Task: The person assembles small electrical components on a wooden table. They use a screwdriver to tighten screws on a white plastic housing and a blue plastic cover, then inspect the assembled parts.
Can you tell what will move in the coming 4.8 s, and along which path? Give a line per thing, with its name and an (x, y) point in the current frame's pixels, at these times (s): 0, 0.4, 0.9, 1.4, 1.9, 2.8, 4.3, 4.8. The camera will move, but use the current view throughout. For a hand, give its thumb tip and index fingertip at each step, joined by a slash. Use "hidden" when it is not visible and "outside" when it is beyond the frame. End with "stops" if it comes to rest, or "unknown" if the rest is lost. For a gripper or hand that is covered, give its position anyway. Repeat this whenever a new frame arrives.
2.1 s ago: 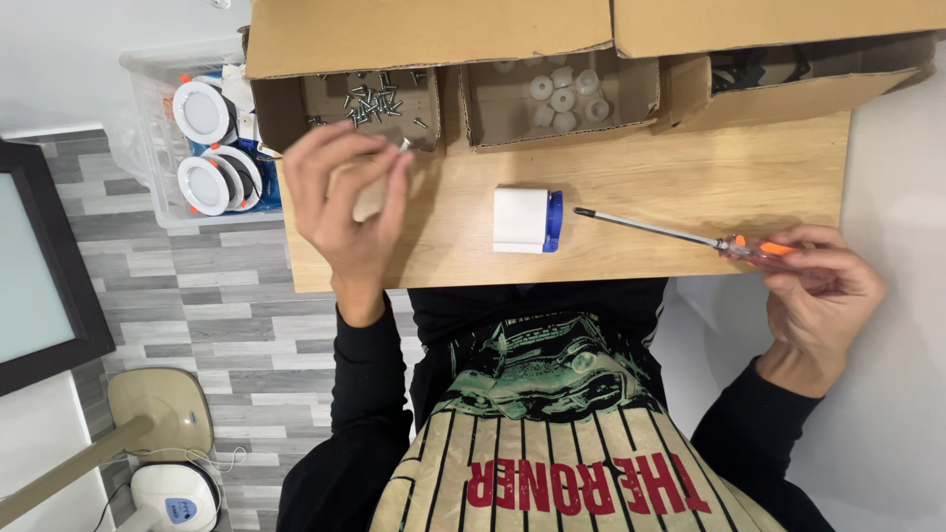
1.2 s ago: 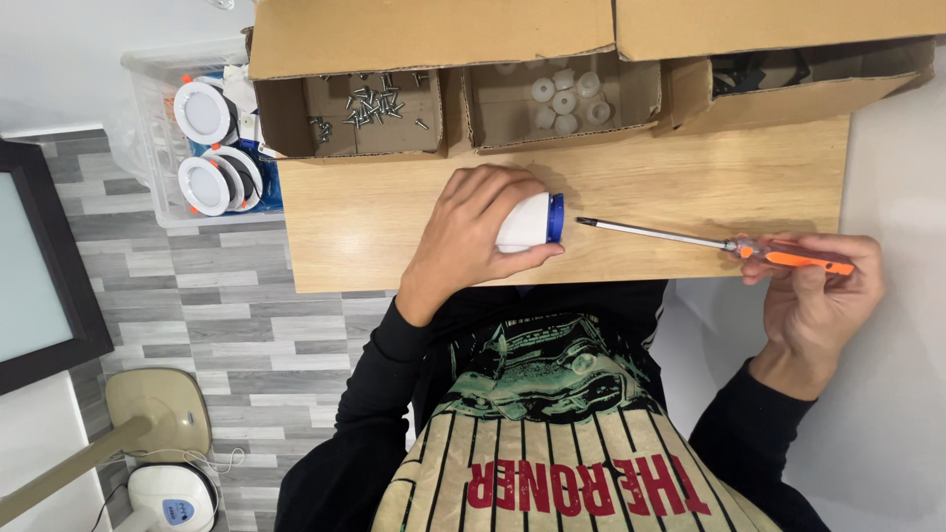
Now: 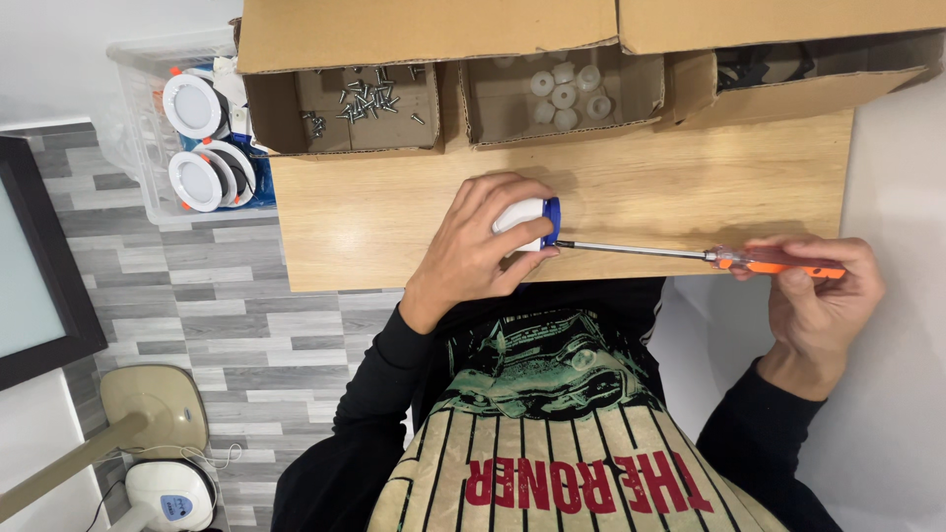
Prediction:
orange-handled screwdriver: (704, 256) (697, 256) (689, 256) stops
right hand: (793, 272)/(795, 253) (781, 274)/(784, 251) (764, 261)/(755, 244) (741, 281)/(764, 273) (750, 273)/(756, 258) (744, 277)/(758, 259) (748, 268)/(755, 253) (773, 248)/(739, 245)

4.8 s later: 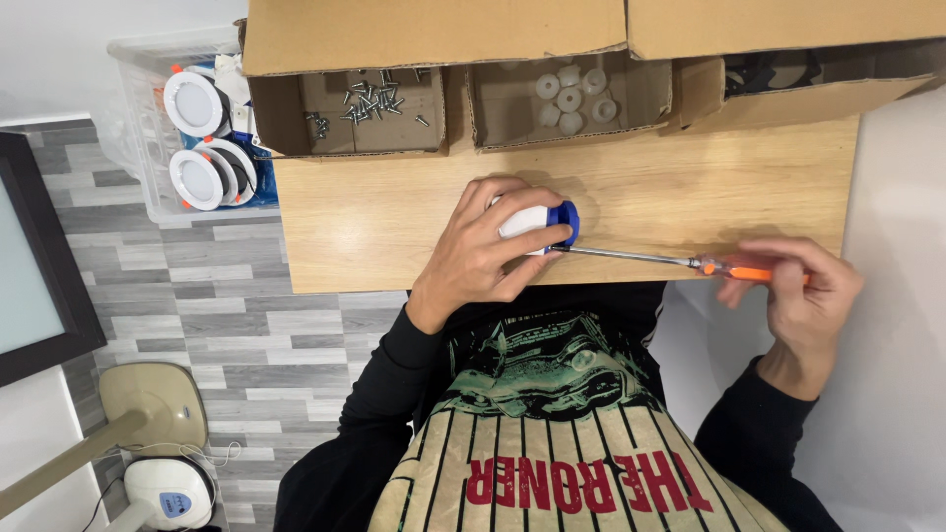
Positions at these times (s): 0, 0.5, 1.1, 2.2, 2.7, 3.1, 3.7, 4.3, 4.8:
orange-handled screwdriver: (687, 262) (693, 259) (690, 261) (682, 252) (683, 250) (695, 264) (721, 256) (709, 272) (704, 267)
white plastic housing: (523, 225) (524, 226) (521, 226) (524, 226) (522, 227) (525, 236) (522, 241) (525, 236) (527, 255)
blue socket cover with black terminal block: (565, 223) (565, 222) (564, 223) (567, 222) (564, 222) (559, 234) (560, 244) (563, 241) (561, 251)
small silver screw: hidden (551, 249) (550, 250) (551, 248) (554, 243) (559, 252) (379, 129) hidden hidden
left hand: (555, 247)/(566, 232) (550, 250)/(568, 232) (542, 247)/(565, 235) (548, 244)/(569, 233) (557, 242)/(566, 230) (564, 250)/(560, 245) (378, 133)/(363, 152) (558, 250)/(537, 189) (570, 276)/(552, 221)
right hand: (776, 250)/(742, 247) (742, 280)/(774, 261) (750, 272)/(764, 254) (764, 245)/(747, 230) (745, 268)/(756, 258) (762, 290)/(779, 284) (803, 306)/(796, 300) (808, 299)/(810, 290) (807, 292)/(808, 280)

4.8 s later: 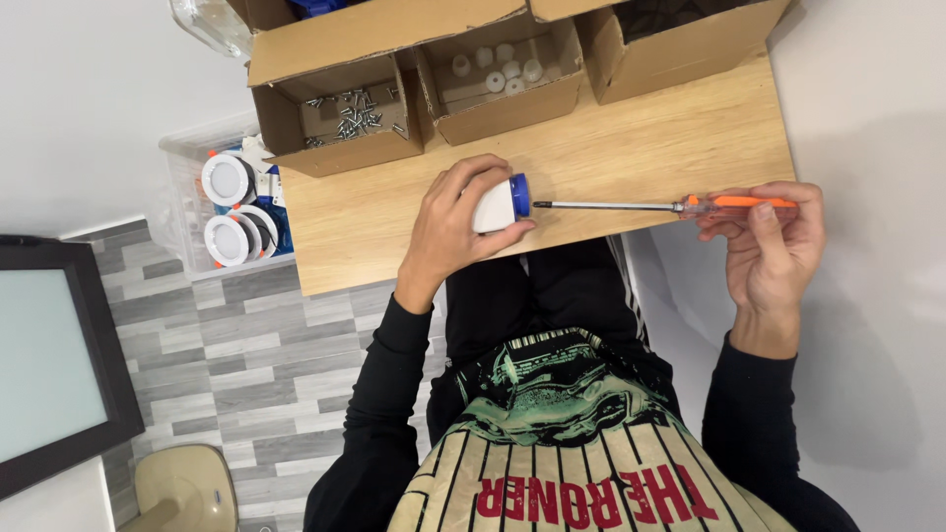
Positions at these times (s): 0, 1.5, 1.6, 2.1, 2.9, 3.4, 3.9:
orange-handled screwdriver: (665, 207) (654, 206) (653, 206) (649, 209) (638, 218) stops
left hand: (536, 223)/(509, 173) (521, 218)/(516, 194) (522, 218)/(517, 191) (528, 215)/(521, 190) (533, 217)/(529, 193) (530, 222)/(528, 201) (524, 224)/(526, 209)
right hand: (760, 203)/(761, 196) (732, 193)/(736, 188) (730, 192)/(736, 189) (726, 194)/(723, 192) (692, 226)/(695, 207) (706, 196)/(686, 207) (684, 241)/(700, 217)

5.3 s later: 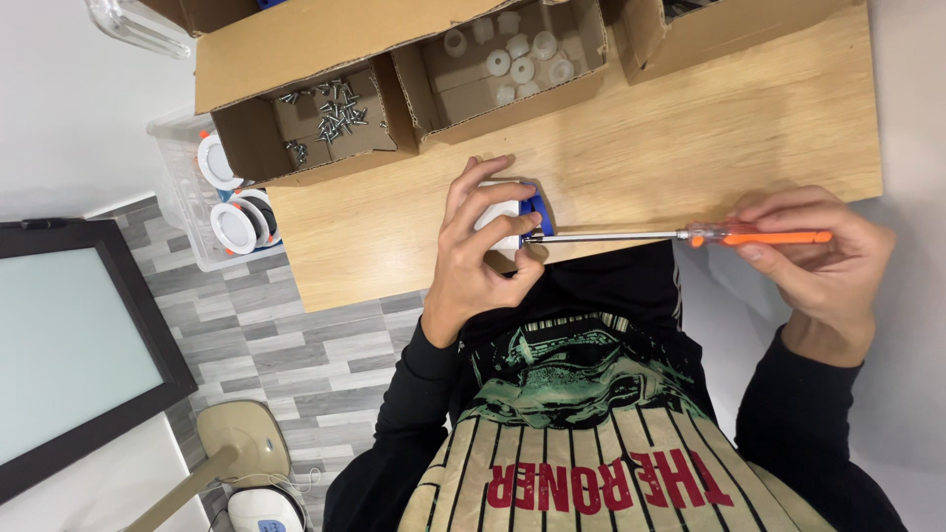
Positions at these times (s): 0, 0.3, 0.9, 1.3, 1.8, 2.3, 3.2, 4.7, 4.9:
orange-handled screwdriver: (681, 235) (678, 238) (679, 232) (680, 234) (707, 211) (703, 216) (685, 228) (763, 160) (753, 159)
white plastic housing: (498, 222) (496, 216) (495, 216) (493, 216) (497, 221) (490, 215) (488, 219) (456, 239) (456, 239)
blue socket cover with black terminal block: (537, 211) (538, 214) (535, 216) (534, 218) (519, 226) (510, 226) (518, 225) (489, 240) (489, 240)
left hand: (523, 241)/(536, 231) (524, 241)/(535, 232) (522, 241)/(535, 232) (520, 244)/(534, 232) (538, 245)/(542, 223) (533, 242)/(536, 224) (523, 242)/(531, 230) (305, 98)/(292, 118) (417, 167)/(390, 160)
right hand: (734, 250)/(758, 227) (756, 220)/(741, 200) (725, 256)/(746, 201) (745, 236)/(761, 211) (794, 189)/(753, 206) (770, 235)/(787, 180) (754, 228)/(754, 216) (856, 176)/(834, 146) (822, 180)/(833, 168)

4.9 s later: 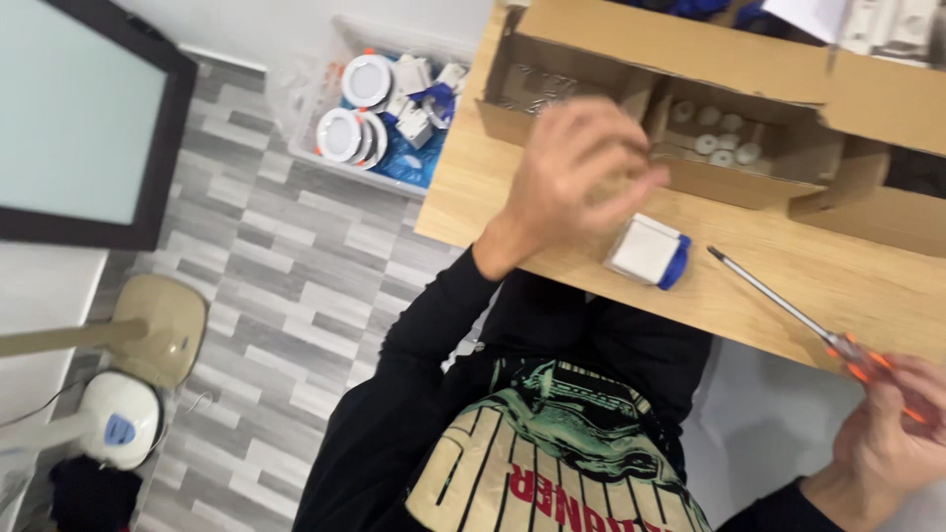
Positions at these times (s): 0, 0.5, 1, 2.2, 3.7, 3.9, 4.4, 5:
orange-handled screwdriver: (828, 337) (788, 292) (763, 285) (807, 278) (766, 265) (748, 261) outside outside
white plastic housing: (645, 248) (647, 260) (642, 254) (670, 279) (657, 261) stops
blue socket cover with black terminal block: (676, 263) (667, 263) (670, 262) (736, 298) hidden (647, 27) outside outside
left hand: (664, 180)/(641, 165) (661, 298)/(688, 248) (670, 305)/(701, 251) (719, 341)/(762, 287) (790, 190)/outside (667, 82)/outside outside outside
right hand: (882, 378)/(891, 375) (834, 327)/(854, 320) (784, 317)/(812, 308) (755, 275)/(760, 270) (727, 269)/(747, 246) (723, 263)/(731, 246) outside outside

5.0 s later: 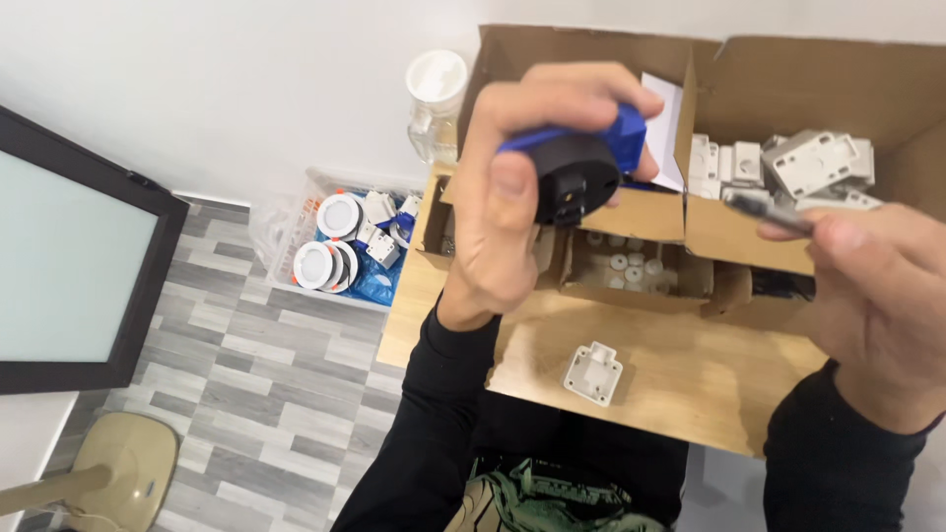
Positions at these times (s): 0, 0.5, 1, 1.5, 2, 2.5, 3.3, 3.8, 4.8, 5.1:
orange-handled screwdriver: (828, 233) (816, 261) (792, 255) (763, 251) (747, 260) (775, 264) (744, 259) (743, 248) (723, 270) (727, 260)
blue socket cover with black terminal block: (573, 163) (609, 185) (611, 191) (600, 183) (593, 195) (574, 186) (599, 199) (602, 185) (590, 206) (601, 203)
left hand: (510, 169)/(596, 119) (605, 150)/(637, 151) (616, 150)/(649, 157) (591, 137)/(632, 157) (571, 156)/(618, 162) (530, 140)/(588, 140) (567, 152)/(619, 166) (571, 120)/(616, 156) (558, 171)/(604, 180) (574, 170)/(618, 171)
right hand: (815, 230)/(833, 221) (793, 235)/(771, 249) (793, 236)/(736, 240) (798, 241)/(698, 228) (762, 238)/(684, 239) (790, 240)/(722, 241) (779, 239)/(686, 247) (764, 244)/(679, 235) (733, 245)/(652, 246) (741, 233)/(668, 243)

